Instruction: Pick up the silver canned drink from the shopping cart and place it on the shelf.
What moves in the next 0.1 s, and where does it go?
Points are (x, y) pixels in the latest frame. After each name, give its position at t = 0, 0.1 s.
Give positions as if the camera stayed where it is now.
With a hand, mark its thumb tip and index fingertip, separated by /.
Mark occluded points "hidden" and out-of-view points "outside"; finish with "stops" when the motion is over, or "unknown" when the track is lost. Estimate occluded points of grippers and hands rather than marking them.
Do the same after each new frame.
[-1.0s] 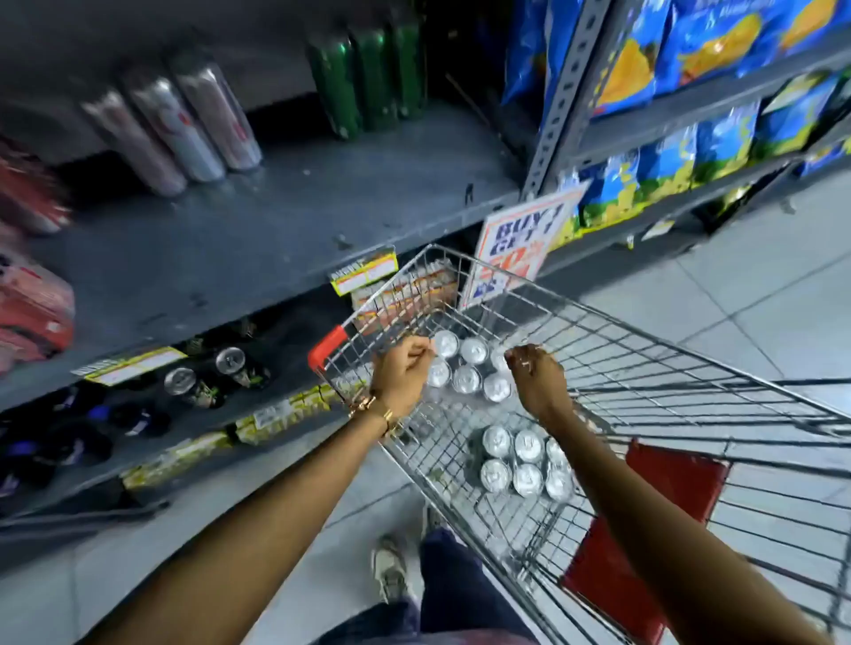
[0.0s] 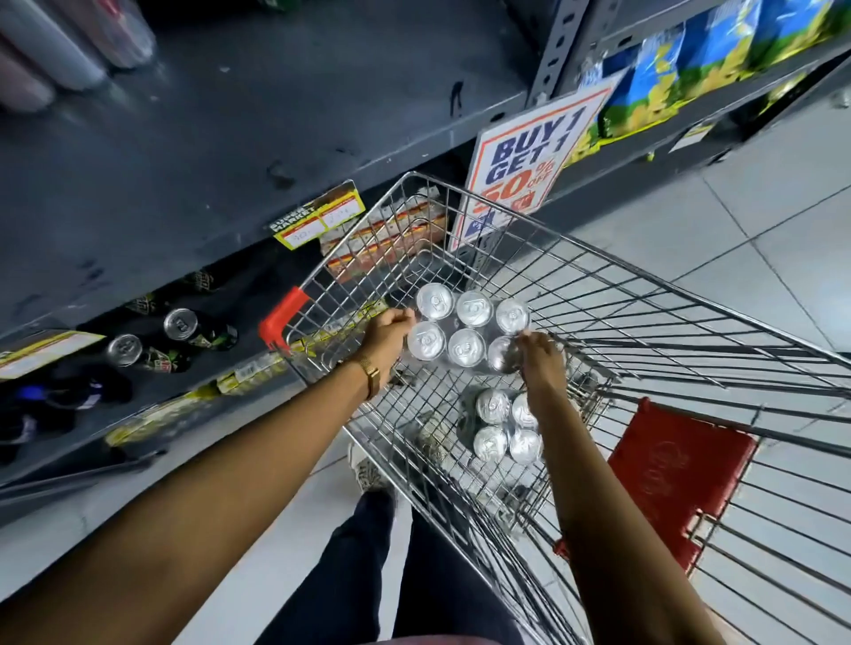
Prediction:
right hand: (520, 336)/(510, 343) (537, 331)/(524, 339)

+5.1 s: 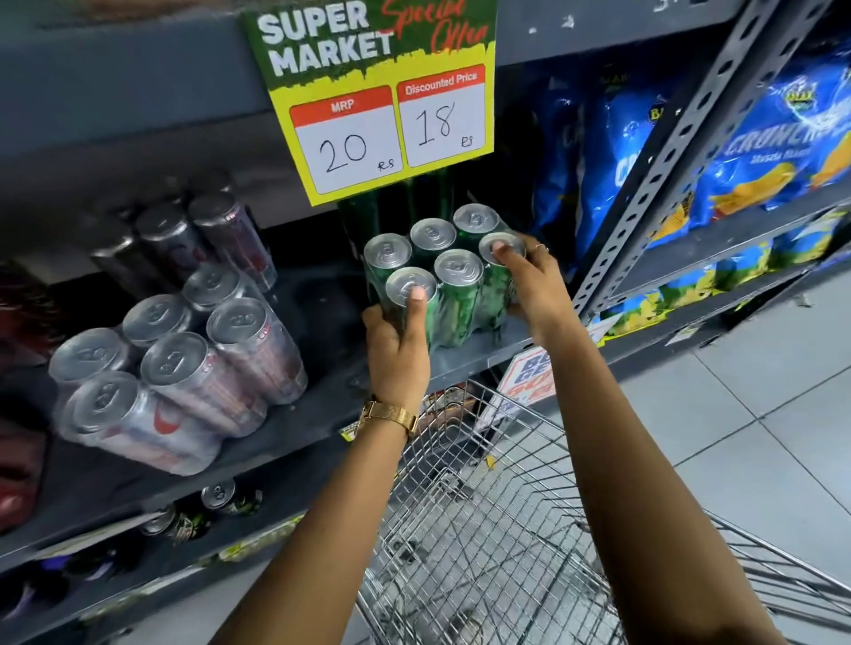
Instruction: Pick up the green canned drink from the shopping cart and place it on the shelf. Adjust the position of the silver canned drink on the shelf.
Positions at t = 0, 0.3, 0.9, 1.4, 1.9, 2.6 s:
left hand: (416, 290)/(404, 312) (408, 287)/(396, 303) (356, 388)/(320, 357) (170, 438)/(130, 426) (151, 410)/(126, 401) (153, 413)/(125, 396)
right hand: (496, 241)/(501, 234) (497, 247)/(501, 242) (451, 278)/(451, 270) (223, 332)/(253, 325) stops

